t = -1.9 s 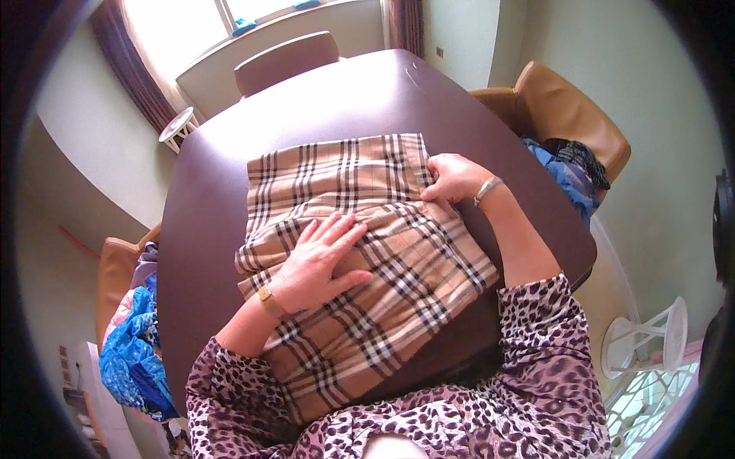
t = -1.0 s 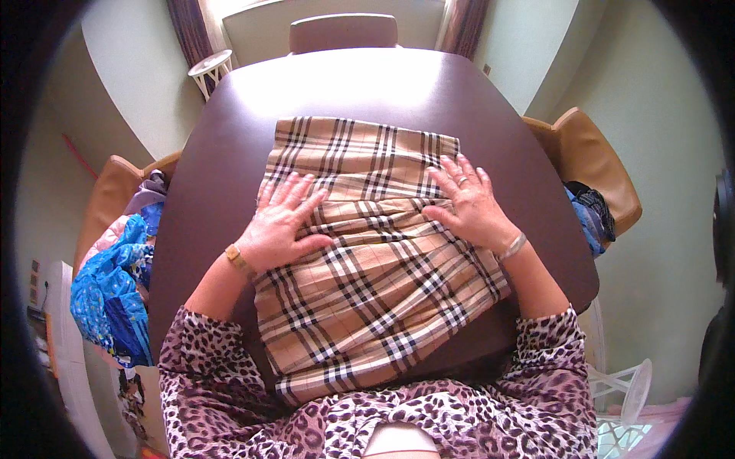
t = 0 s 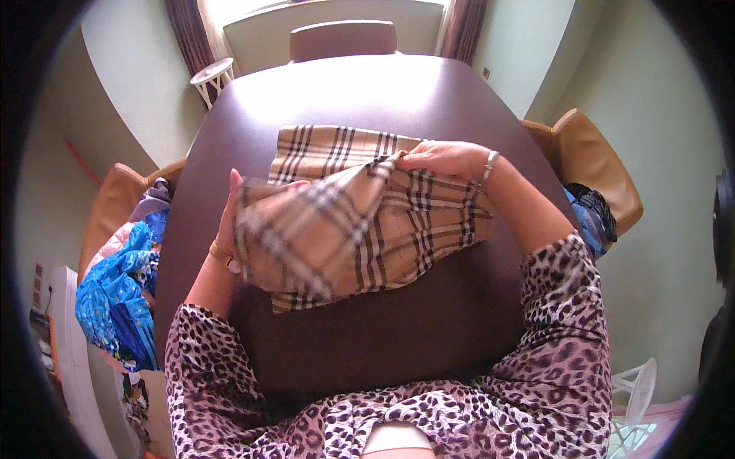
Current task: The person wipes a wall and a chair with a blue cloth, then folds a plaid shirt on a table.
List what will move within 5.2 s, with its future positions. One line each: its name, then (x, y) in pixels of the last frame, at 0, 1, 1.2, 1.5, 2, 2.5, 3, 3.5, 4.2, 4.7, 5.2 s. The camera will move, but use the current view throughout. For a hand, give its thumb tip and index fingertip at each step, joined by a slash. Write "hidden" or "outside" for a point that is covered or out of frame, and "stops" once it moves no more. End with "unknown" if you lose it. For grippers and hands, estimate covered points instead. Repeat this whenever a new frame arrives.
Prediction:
beige plaid pleated garment: (358, 218) (372, 213) (370, 214) (369, 216) (365, 213) (378, 212) (349, 189) (351, 172) (362, 172) (347, 158) (374, 192)
left hand: (235, 166)/(309, 179) (273, 218)/(279, 201) (278, 226)/(281, 204) (284, 237)/(287, 201) (349, 281)/(350, 231) (380, 252)/(378, 192) (300, 203)/(317, 187) (353, 251)/(374, 211) (374, 270)/(381, 221) (250, 167)/(260, 163) (275, 213)/(288, 209)
right hand: (401, 166)/(408, 183) (464, 189)/(460, 169) (463, 195)/(464, 170) (469, 191)/(465, 172) (427, 229)/(428, 193) (448, 159)/(447, 144) (431, 181)/(437, 180) (412, 187)/(409, 150) (421, 194)/(409, 184) (447, 163)/(439, 154) (457, 162)/(453, 161)

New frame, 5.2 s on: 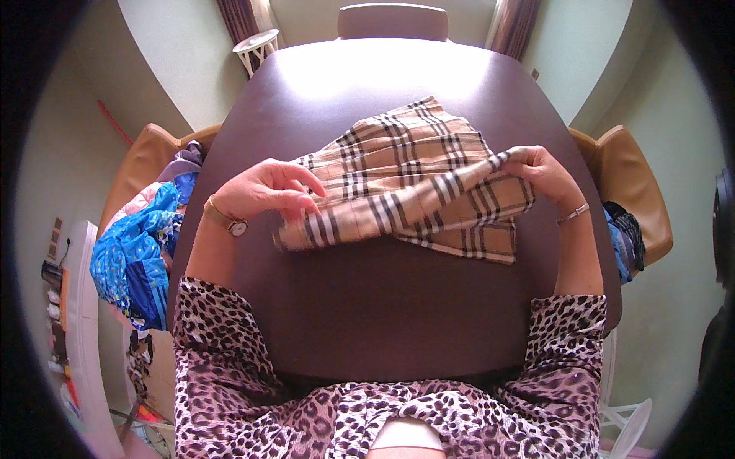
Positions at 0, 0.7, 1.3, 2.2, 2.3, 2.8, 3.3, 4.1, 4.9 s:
beige plaid pleated garment: (413, 186) (397, 193) (386, 192) (395, 187) (396, 186) (392, 183) (396, 172) (400, 177) (390, 179)
left hand: (307, 196)/(320, 193) (316, 210)/(333, 182) (308, 166)/(322, 141) (321, 183)/(334, 152) (327, 184)/(340, 152) (350, 209)/(368, 196) (312, 169)/(328, 163) (345, 224)/(352, 194) (323, 234)/(366, 201)
right hand: (503, 168)/(499, 167) (469, 187)/(472, 165) (431, 176)/(423, 143) (471, 146)/(457, 125) (474, 152)/(465, 128) (453, 217)/(455, 207) (436, 161)/(445, 168) (454, 190)/(459, 170) (503, 222)/(482, 199)

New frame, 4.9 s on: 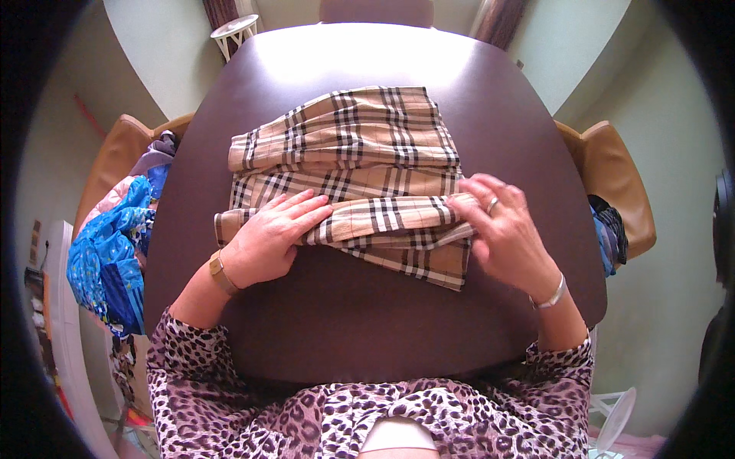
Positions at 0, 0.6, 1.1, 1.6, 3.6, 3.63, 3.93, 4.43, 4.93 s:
beige plaid pleated garment: (356, 184) (349, 170) (352, 172) (344, 179) (357, 206) (355, 205) (345, 208) (364, 208) (360, 211)
left hand: (287, 240)/(331, 206) (294, 229)/(326, 204) (292, 254)/(335, 212) (305, 225)/(313, 194) (293, 246)/(279, 180) (289, 248)/(274, 178) (269, 234)/(230, 152) (276, 238)/(282, 188) (344, 251)/(349, 180)
right hand: (479, 233)/(458, 209) (444, 245)/(442, 239) (429, 247)/(418, 217) (444, 220)/(429, 199) (346, 240)/(318, 218) (346, 240)/(318, 217) (342, 248)/(312, 225) (401, 206)/(374, 180) (457, 222)/(448, 205)

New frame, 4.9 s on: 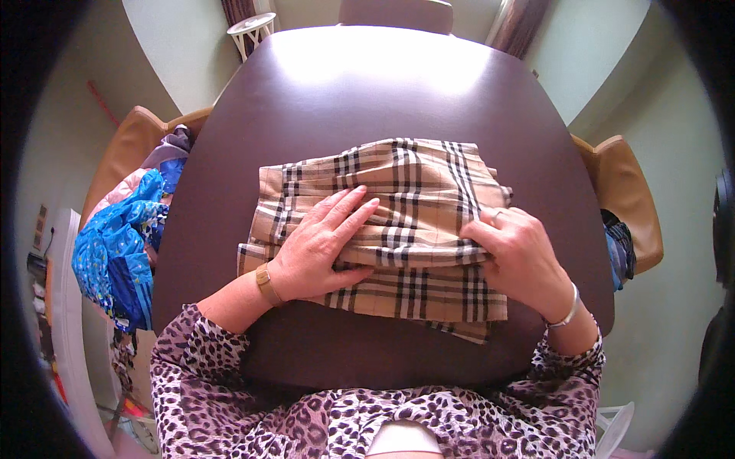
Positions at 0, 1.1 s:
left hand: (365, 269)/(376, 200) (346, 242)/(365, 236)
right hand: (478, 249)/(472, 232) (459, 258)/(451, 237)

